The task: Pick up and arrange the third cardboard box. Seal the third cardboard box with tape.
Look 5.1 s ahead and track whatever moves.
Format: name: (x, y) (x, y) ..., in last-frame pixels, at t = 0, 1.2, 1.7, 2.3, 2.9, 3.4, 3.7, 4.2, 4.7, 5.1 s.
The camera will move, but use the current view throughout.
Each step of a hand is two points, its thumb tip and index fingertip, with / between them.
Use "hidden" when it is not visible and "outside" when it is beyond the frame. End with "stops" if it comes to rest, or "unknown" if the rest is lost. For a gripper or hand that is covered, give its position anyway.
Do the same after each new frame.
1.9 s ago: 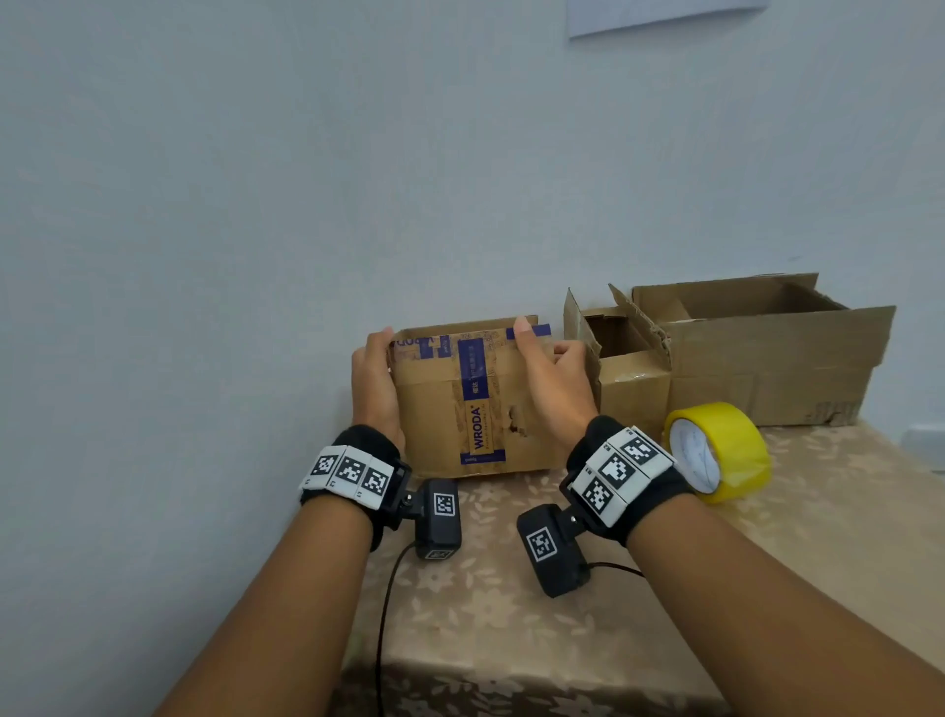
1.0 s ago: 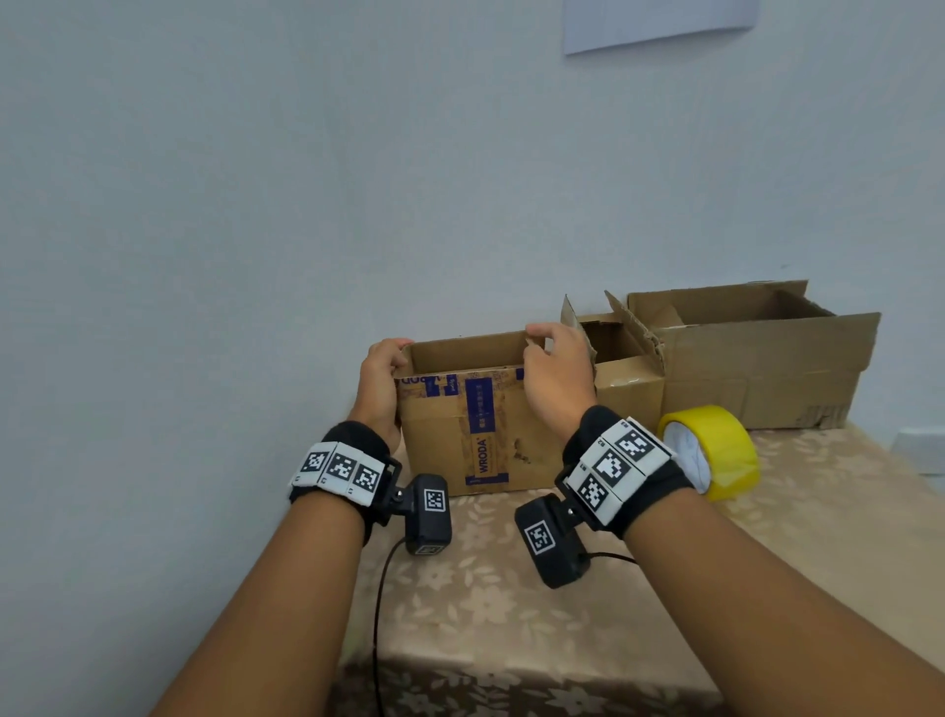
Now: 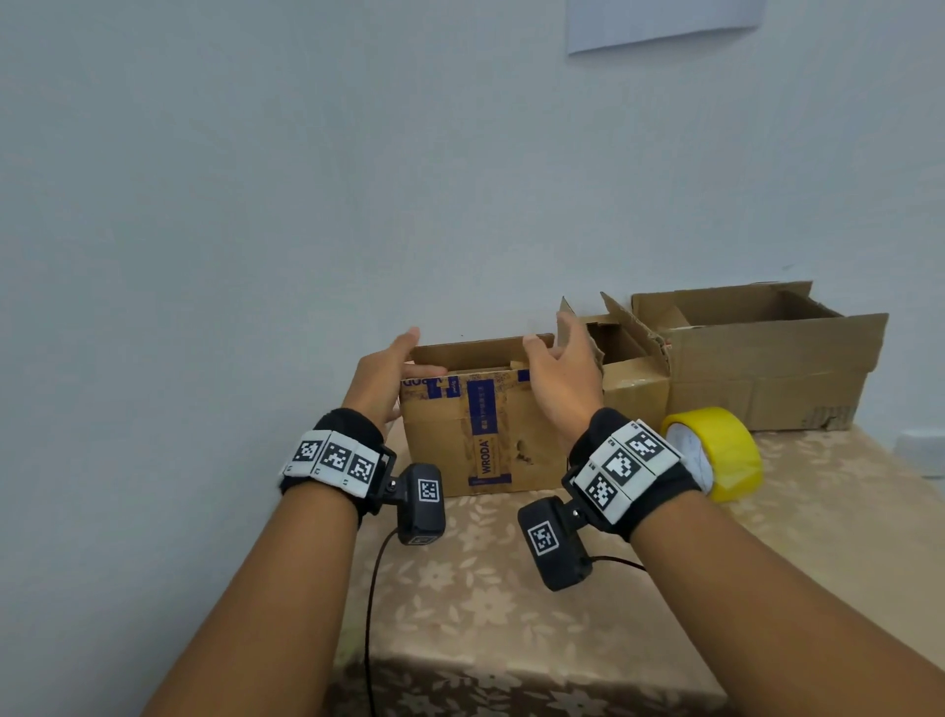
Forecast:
cardboard box with purple printed tape: (480, 418) (499, 432) (562, 437) (559, 423) stops
yellow tape roll: (713, 454) (713, 454) (713, 454) (713, 454) (715, 415) (586, 361) (550, 348) (559, 311) (589, 296) (657, 282)
left hand: (412, 325)/(421, 346) (456, 366)/(469, 358) (503, 374)/(524, 368) (522, 369)/(549, 362) (525, 371)/(549, 364) (522, 323)/(535, 347) (510, 303)/(528, 328) (500, 288)/(495, 315) (566, 310)/(537, 324) (625, 304)/(607, 305)
right hand: (534, 330)/(556, 311) (530, 361)/(523, 357) (538, 345)/(515, 337) (673, 373)/(672, 360) (667, 363)/(673, 340) (573, 310)/(579, 291) (566, 308)/(572, 281) (584, 289)/(606, 266) (616, 274)/(644, 261) (684, 264)/(721, 249)

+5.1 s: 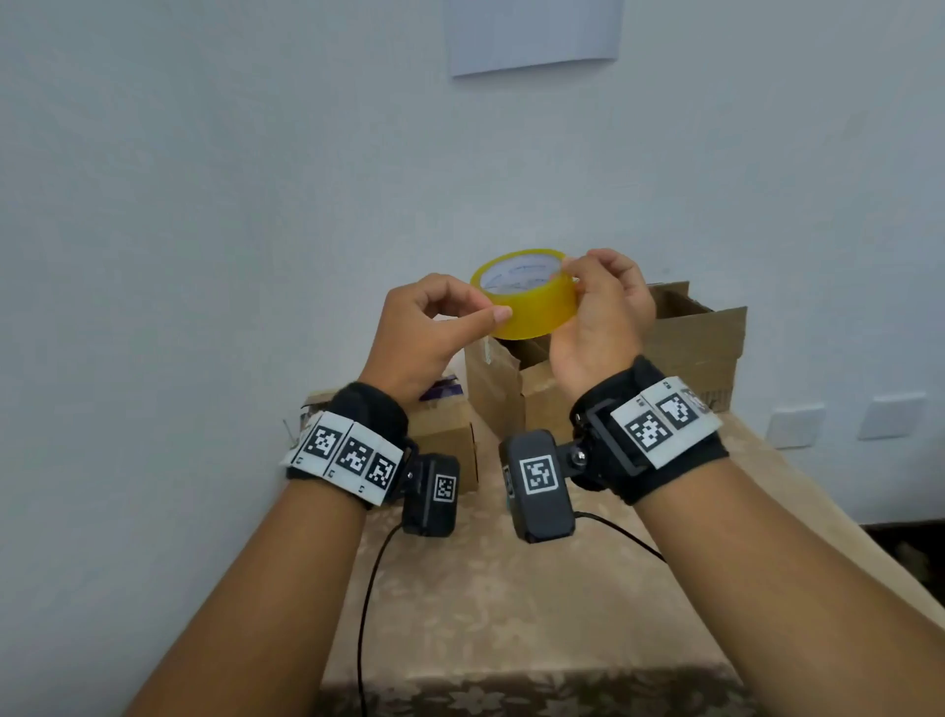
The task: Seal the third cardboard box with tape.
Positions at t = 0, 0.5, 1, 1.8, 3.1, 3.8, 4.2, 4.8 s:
yellow tape roll: (524, 293) (556, 303) (547, 297) (533, 306) (518, 300) (515, 304) (508, 312) (521, 326)
left hand: (502, 313)/(487, 315) (520, 290)/(511, 297) (509, 277)/(497, 273) (493, 281)/(487, 285) (489, 282)/(486, 285) (481, 281)/(487, 278) (472, 266)/(469, 265) (487, 247)/(487, 248)
right hand: (556, 274)/(582, 260) (565, 295)/(560, 250) (511, 305)/(541, 280) (502, 315)/(523, 286) (509, 305)/(512, 252) (504, 311)/(532, 231) (496, 313)/(497, 255) (510, 311)/(503, 266)

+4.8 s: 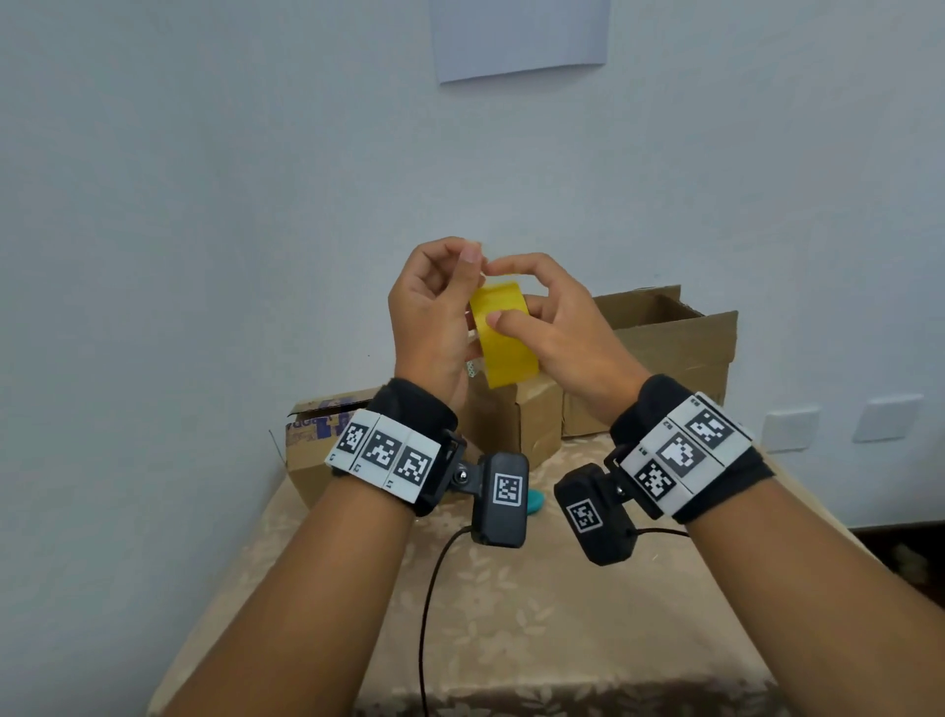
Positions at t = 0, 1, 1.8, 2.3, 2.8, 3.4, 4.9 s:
yellow tape roll: (503, 336) (582, 377) (580, 395) (579, 394) (567, 394) (582, 378) (577, 381)
small teal oval cutter: (533, 501) (533, 501) (533, 501) (533, 501) (525, 505) (521, 372) (592, 510)
left hand: (472, 255)/(472, 256) (542, 272)/(541, 273) (522, 283)/(518, 296) (542, 383)/(526, 425) (529, 524)/(524, 486) (512, 369)/(513, 380) (523, 357)/(526, 385)
right hand: (496, 320)/(488, 274) (555, 329)/(551, 335) (552, 385)/(538, 363) (552, 376)/(543, 354) (539, 386)/(530, 354) (553, 365)/(546, 332) (551, 374)/(539, 350)

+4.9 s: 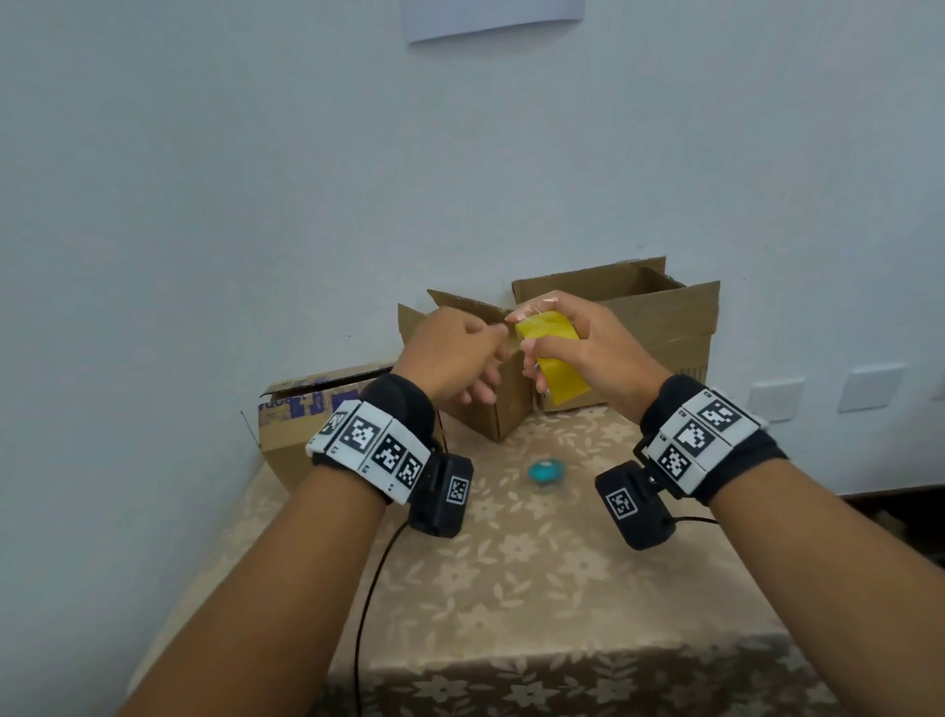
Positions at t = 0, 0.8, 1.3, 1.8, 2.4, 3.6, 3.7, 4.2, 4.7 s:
yellow tape roll: (554, 355) (529, 359) (530, 351) (526, 347) (525, 358) (526, 374) (524, 374) (520, 412) (519, 357)
strip of clear tape: hidden hidden hidden hidden hidden hidden hidden (394, 268) (452, 240)
left hand: (498, 332)/(502, 360) (492, 315)/(483, 321) (500, 299)/(496, 317) (481, 287)/(491, 312) (473, 299)/(479, 300) (464, 255)/(467, 262) (459, 258)/(464, 263) (375, 249)/(375, 232) (478, 310)/(452, 229)
right hand: (527, 348)/(515, 324) (503, 350)/(488, 334) (508, 331)/(493, 324) (510, 347)/(494, 343) (502, 350)/(487, 343) (501, 340)/(506, 343) (499, 342)/(505, 345) (497, 387)/(496, 383) (510, 311)/(512, 308)

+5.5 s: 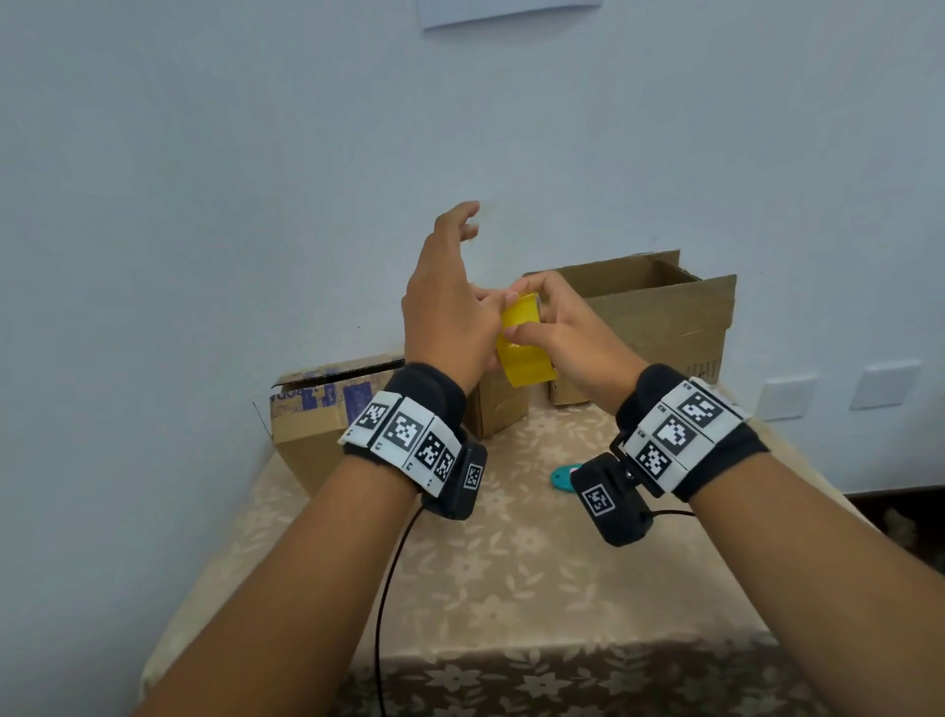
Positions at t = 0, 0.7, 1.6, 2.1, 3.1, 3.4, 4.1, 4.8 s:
yellow tape roll: (524, 340) (524, 345) (539, 341) (544, 328) (546, 338) (555, 349) (571, 413) (565, 415)
strip of clear tape: (484, 226) (502, 240) (485, 260) (488, 251) (487, 256) (482, 262) (504, 274) (511, 283)
left hand: (511, 294)/(477, 209) (509, 302)/(494, 221) (523, 306)/(482, 234) (517, 300)/(477, 231) (550, 303)/(490, 235) (526, 274)/(474, 237) (500, 280)/(492, 260) (506, 287)/(495, 269)
right hand: (508, 330)/(509, 300) (499, 334)/(509, 266) (536, 304)/(521, 280) (533, 316)/(529, 260) (529, 294)/(521, 275) (550, 295)/(527, 283) (551, 342)/(550, 372) (571, 289)/(549, 293)

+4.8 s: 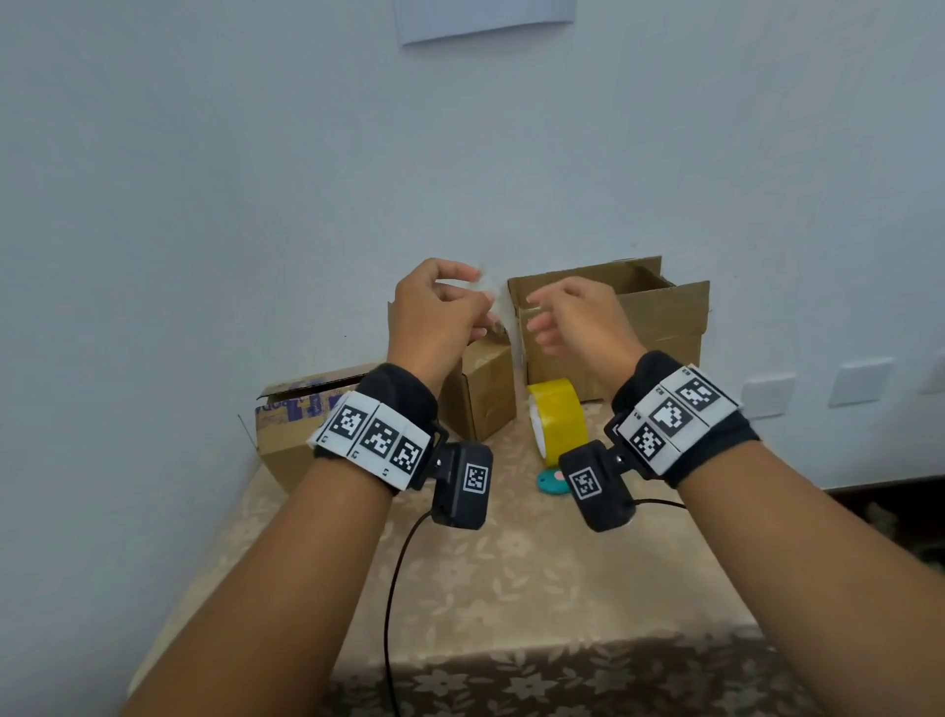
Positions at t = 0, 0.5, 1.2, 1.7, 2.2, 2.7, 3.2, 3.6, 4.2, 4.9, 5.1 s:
cardboard box with purple printed tape: (307, 421) (307, 421) (320, 436) (322, 439) (299, 450) (292, 452) stops
strip of clear tape: (490, 291) (421, 306) (316, 312) (294, 360) (284, 368) (293, 375) (293, 373) (294, 368) (291, 367) (290, 368) (285, 357)
left hand: (486, 295)/(475, 278) (410, 296)/(403, 282) (310, 308)/(297, 290) (282, 347)/(282, 346) (274, 359)/(280, 363) (262, 354)/(270, 359) (265, 344)/(271, 347) (274, 354)/(279, 353) (271, 350)/(283, 359) (274, 364)/(269, 346) (263, 357)/(255, 337)
right hand: (550, 296)/(529, 300) (423, 315)/(437, 289) (342, 386)/(340, 340) (357, 388)/(333, 364) (296, 358)/(315, 393) (295, 367)/(316, 391) (298, 366)/(311, 384) (297, 364)/(313, 383) (298, 361)/(316, 380) (291, 358)/(310, 378) (287, 373)/(308, 389)

